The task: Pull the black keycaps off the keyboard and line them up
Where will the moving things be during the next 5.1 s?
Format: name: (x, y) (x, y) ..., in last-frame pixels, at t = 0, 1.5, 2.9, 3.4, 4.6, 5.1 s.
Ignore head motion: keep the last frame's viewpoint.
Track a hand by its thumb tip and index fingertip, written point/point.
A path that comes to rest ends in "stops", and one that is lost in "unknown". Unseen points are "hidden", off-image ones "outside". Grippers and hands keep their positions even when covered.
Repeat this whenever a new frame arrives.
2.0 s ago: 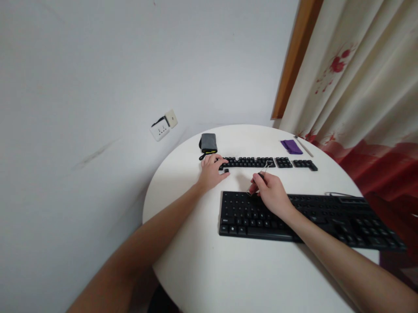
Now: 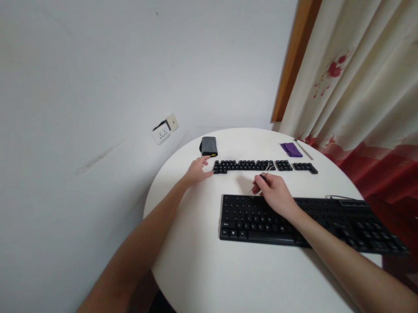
wire keycap puller: (263, 177) (251, 203) (263, 177) (263, 176) (261, 178) (261, 179)
black keycap: hidden hidden hidden (251, 190) (229, 172) (229, 171)
left hand: (212, 172)/(210, 158) (241, 212)/(242, 206) (251, 195)/(254, 190) (253, 194)/(254, 190) (230, 175)/(228, 163) (230, 174)/(225, 162)
right hand: (255, 175)/(254, 186) (248, 210)/(250, 218) (256, 175)/(253, 182) (256, 173)/(252, 182) (254, 177)/(251, 186) (254, 177)/(252, 186)

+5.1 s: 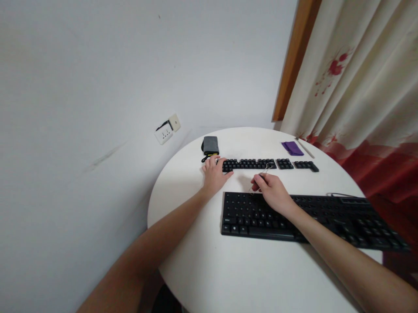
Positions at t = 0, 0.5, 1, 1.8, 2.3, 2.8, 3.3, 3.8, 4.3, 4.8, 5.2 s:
wire keycap puller: (261, 177) (261, 176) (264, 175) (262, 175) (263, 175) (257, 189) (259, 203) (257, 188) (262, 173) (263, 172) (274, 168)
black keycap: hidden hidden hidden hidden hidden hidden hidden (258, 210) (251, 187) (254, 187) (266, 180)
left hand: (231, 172)/(226, 160) (231, 172)/(226, 160) (209, 156)/(212, 151) (206, 167)/(209, 163) (206, 164)/(210, 161) (243, 199)/(243, 195) (252, 222)/(247, 211) (256, 218)/(254, 210) (249, 192)/(253, 183) (253, 191)/(256, 187) (265, 183)/(265, 179)
right hand: (254, 175)/(252, 183) (254, 175)/(252, 184) (256, 173)/(254, 183) (255, 175)/(253, 184) (255, 174)/(253, 183) (251, 191)/(251, 194) (255, 211)/(253, 216) (249, 190)/(253, 202) (256, 172)/(256, 182) (257, 171)/(257, 180) (273, 158)/(270, 172)

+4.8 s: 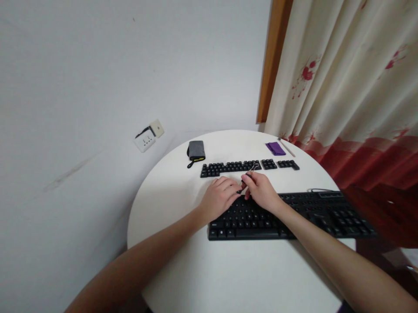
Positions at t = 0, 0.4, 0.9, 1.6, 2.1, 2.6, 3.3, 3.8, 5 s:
wire keycap puller: (248, 176) (258, 171) (260, 168) (258, 168) (258, 168) (257, 168) (251, 196) (251, 202) (254, 175)
black keycap: (239, 191) (250, 183) (226, 177) (222, 174) stops
left hand: (240, 195)/(242, 191) (251, 186)/(250, 182) (226, 180)/(227, 176) (224, 177)/(223, 165) (223, 176)/(222, 165) (221, 176)/(222, 165) (242, 204)/(239, 204) (241, 205)/(243, 209) (246, 192)/(247, 188)
right hand: (242, 175)/(243, 184) (256, 161)/(255, 175) (256, 162)/(255, 177) (254, 163)/(253, 179) (254, 163)/(254, 179) (253, 164)/(253, 179) (245, 198)/(243, 203) (249, 211)/(245, 216) (246, 177)/(248, 186)

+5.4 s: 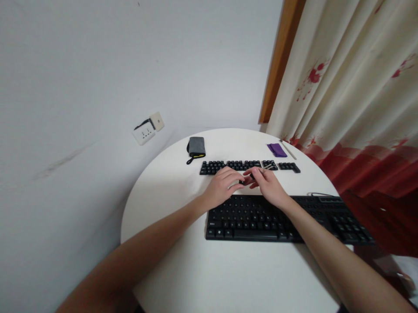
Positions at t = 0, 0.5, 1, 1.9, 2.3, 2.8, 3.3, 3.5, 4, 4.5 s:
black keycap: (242, 182) (244, 183) (246, 186) (227, 177) (229, 178) (227, 176) (227, 174) stops
left hand: (245, 187)/(245, 183) (243, 186)/(245, 183) (244, 187)/(247, 186) (228, 179)/(230, 173) (230, 181)/(231, 178) (230, 178)/(229, 175) (228, 176)/(228, 166) (227, 176)/(226, 164) stops

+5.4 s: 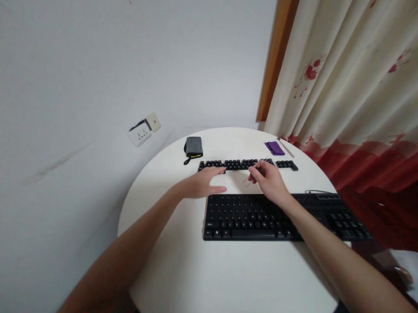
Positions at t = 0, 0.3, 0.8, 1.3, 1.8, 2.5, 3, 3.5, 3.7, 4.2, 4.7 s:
wire keycap puller: (256, 170) (260, 168) (255, 172) (239, 191) (232, 199) (248, 177) (253, 172) (253, 173) (254, 172) (268, 162) (263, 165)
black keyboard: (282, 217) (280, 216) (261, 213) stops
black keycap: hidden hidden hidden hidden hidden (236, 189) (242, 187) (243, 189) (245, 189) (227, 167) (227, 172)
left hand: (226, 189)/(228, 171) (243, 243)/(248, 196) (218, 236)/(230, 194) (224, 216)/(229, 205) (229, 221)/(225, 210) (237, 195)/(240, 189) (239, 189)/(244, 185) (241, 190)/(245, 188) (244, 190)/(247, 190) (233, 170)/(235, 164) (230, 174)/(231, 173)
right hand: (249, 167)/(252, 172) (253, 163)/(256, 170) (247, 169)/(250, 175) (230, 192)/(232, 201) (226, 204)/(228, 210) (243, 173)/(244, 185) (247, 169)/(243, 176) (246, 169)/(243, 177) (249, 166)/(246, 176) (261, 157)/(255, 168) (259, 158)/(254, 171)

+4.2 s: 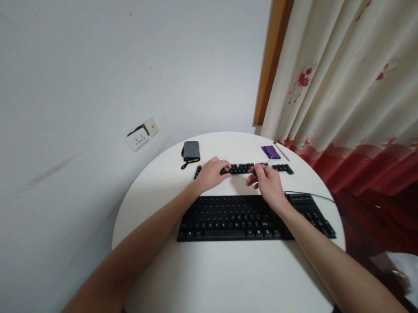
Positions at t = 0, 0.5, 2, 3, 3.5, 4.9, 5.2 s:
wire keycap puller: (263, 166) (258, 169) (256, 171) (237, 200) (236, 196) (249, 172) (250, 174)
black keycap: hidden hidden hidden hidden (234, 215) (239, 183) (241, 185)
left hand: (229, 174)/(231, 168) (227, 178)/(227, 177) (225, 177)/(225, 175) (230, 178)/(232, 180) (230, 181)/(233, 182) (244, 188)/(245, 181) (244, 191)/(245, 186)
right hand: (255, 161)/(251, 172) (254, 162)/(249, 175) (249, 166)/(247, 177) (229, 208)/(229, 211) (228, 192)/(234, 204) (246, 167)/(244, 175) (245, 170)/(244, 178)

